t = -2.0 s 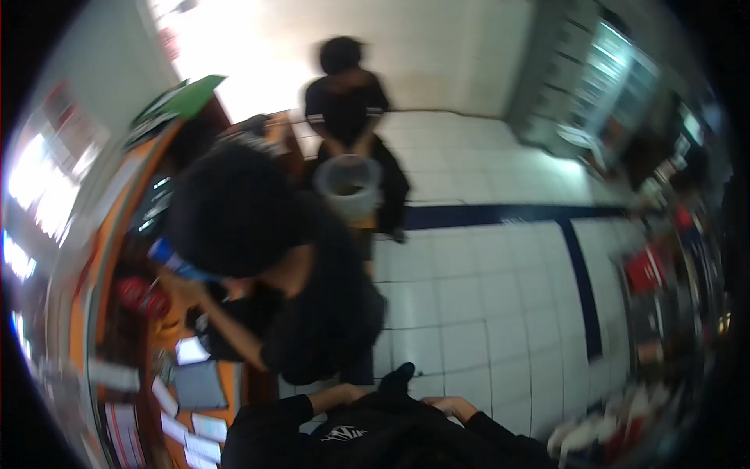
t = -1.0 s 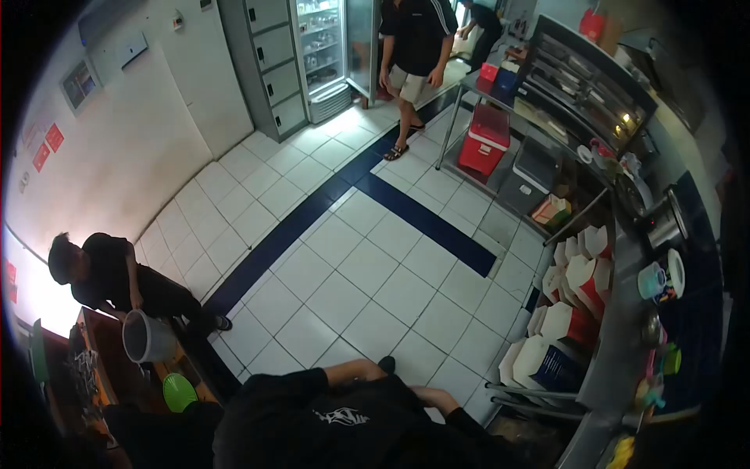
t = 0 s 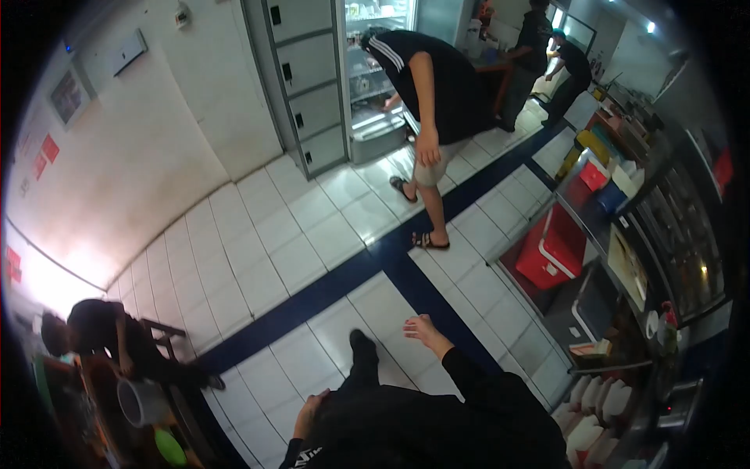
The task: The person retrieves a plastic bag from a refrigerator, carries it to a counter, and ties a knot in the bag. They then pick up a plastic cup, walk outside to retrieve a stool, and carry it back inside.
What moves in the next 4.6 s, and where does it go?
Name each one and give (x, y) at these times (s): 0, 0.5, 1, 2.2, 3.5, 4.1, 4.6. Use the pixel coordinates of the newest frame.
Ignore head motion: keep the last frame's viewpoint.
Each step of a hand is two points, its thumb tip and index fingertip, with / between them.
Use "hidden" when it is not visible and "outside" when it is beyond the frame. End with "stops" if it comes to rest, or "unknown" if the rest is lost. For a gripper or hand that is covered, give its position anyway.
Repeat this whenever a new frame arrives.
plastic bag of purple food: hidden hidden hidden (361, 59) (489, 83) (542, 89) (586, 78)
glass refrigerator door: (439, 29) (439, 29) (439, 29) (439, 29) (398, 13) (392, 17) hidden
red rubber band: hidden hidden hidden (370, 51) (498, 80) (563, 78) (594, 80)
left hand: (329, 390)/(326, 398) (277, 236)/(276, 240) (246, 205)/(246, 205) (315, 101)/(315, 99) (375, 25)/(369, 19) (425, 57)/(418, 52) (564, 84)/(564, 87)
right hand: (407, 322)/(407, 322) (326, 216)/(324, 214) (339, 76)/(340, 74) (359, 58)/(359, 61) (494, 79)/(488, 86) (538, 86)/(543, 89) (587, 76)/(586, 79)

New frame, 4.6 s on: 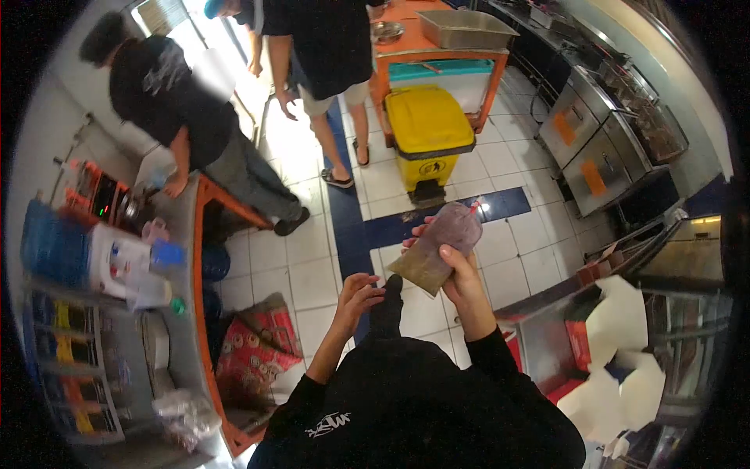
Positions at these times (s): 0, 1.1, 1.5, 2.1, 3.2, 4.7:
plastic bag of purple food: (439, 247) (539, 22) outside outside outside outside
red rubber band: (475, 209) (532, 3) outside outside outside hidden
left hand: (368, 285)/(366, 271) (548, 24)/(534, 16) outside outside outside outside
right hand: (445, 246)/(429, 219) (548, 23)/(537, 25) outside outside outside outside

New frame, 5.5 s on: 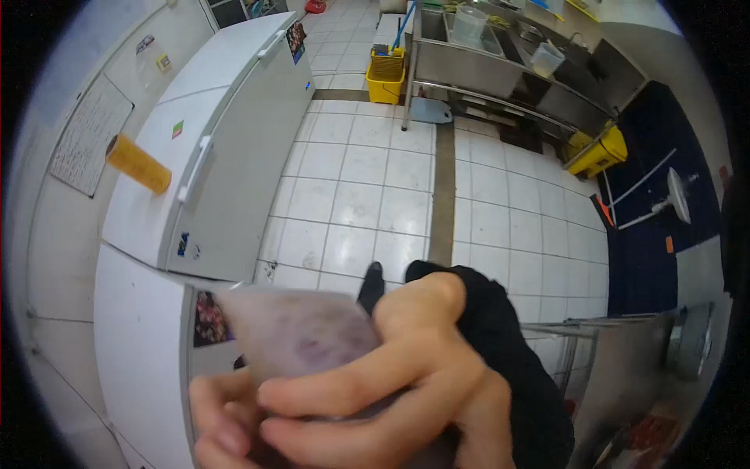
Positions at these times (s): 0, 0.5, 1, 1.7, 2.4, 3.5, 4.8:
plastic bag of purple food: (316, 352) outside outside outside outside outside (268, 0)
teal plastic cup: hidden hidden hidden hidden hidden (260, 7) outside
left hand: outside outside outside outside outside outside outside/(261, 2)
right hand: (409, 463)/outside outside outside outside outside (259, 7)/(261, 5) outside

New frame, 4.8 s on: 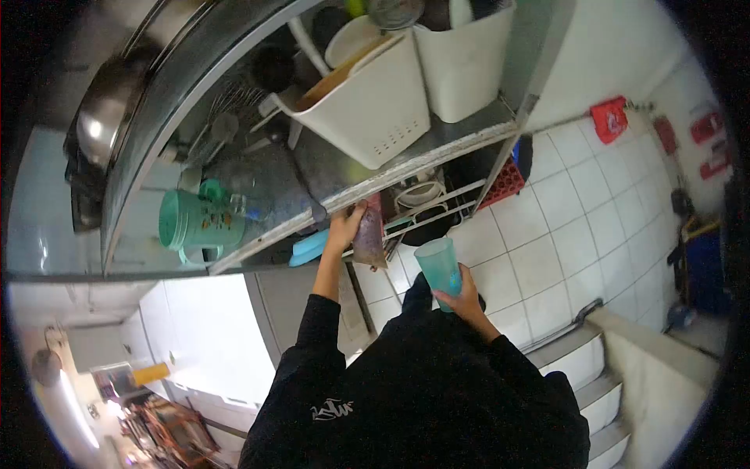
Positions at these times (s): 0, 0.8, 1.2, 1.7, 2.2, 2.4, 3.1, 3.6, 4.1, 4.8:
plastic bag of purple food: (369, 234) (315, 316) (237, 446) outside outside outside (195, 468) (188, 465) (184, 460) (164, 451)
teal plastic cup: (441, 272) (371, 282) (240, 422) outside outside outside outside outside outside (171, 463)
red rubber band: hidden hidden hidden hidden hidden hidden (189, 463) (184, 462) (180, 455) (161, 448)
left hand: (363, 201)/(364, 201) (293, 303)/(304, 301) (265, 456)/(234, 450) outside outside outside (191, 462)/(191, 460) (185, 461)/(185, 460) (182, 455)/(182, 454) (163, 449)/(162, 448)
right hand: (434, 291)/(453, 263) (387, 292)/(359, 277) (256, 436)/(234, 421) outside (230, 468)/outside outside (188, 464)/(187, 465) (182, 461)/(182, 461) (178, 456)/(177, 456) (160, 448)/(159, 448)

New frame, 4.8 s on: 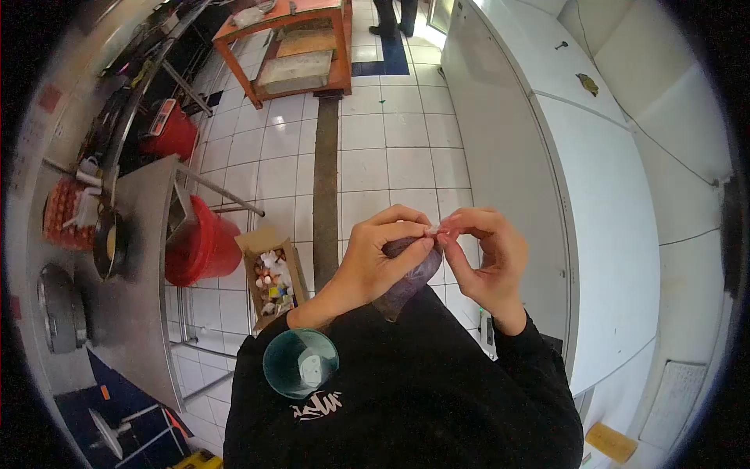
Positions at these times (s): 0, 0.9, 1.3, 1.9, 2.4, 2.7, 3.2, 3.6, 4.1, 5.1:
plastic bag of purple food: (408, 272) (406, 23) outside outside outside outside outside outside outside outside
teal plastic cup: (300, 362) (354, 40) outside outside outside outside outside outside outside outside
red rubber band: (441, 232) (416, 14) outside outside outside outside hidden hidden hidden outside
left hand: (425, 245)/(431, 231) (414, 17)/(415, 22) outside outside outside outside outside outside outside outside
right hand: (448, 234)/(456, 219) (418, 10)/(422, 5) outside outside outside outside outside outside outside outside

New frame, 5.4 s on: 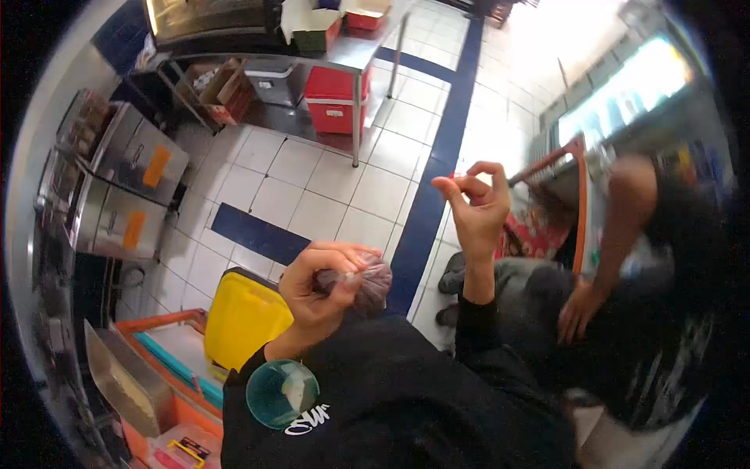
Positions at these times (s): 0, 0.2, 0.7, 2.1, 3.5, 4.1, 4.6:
plastic bag of purple food: (361, 285) (388, 122) outside outside outside outside outside
teal plastic cup: (282, 393) (327, 115) outside outside outside stops
red rubber band: (452, 177) (445, 75) (508, 28) hidden hidden hidden hidden
left hand: (360, 275)/(355, 270) (401, 124)/(398, 116) outside outside outside outside outside
right hand: (444, 183)/(464, 176) (456, 78)/(461, 72) (508, 25)/(507, 26) outside outside stops

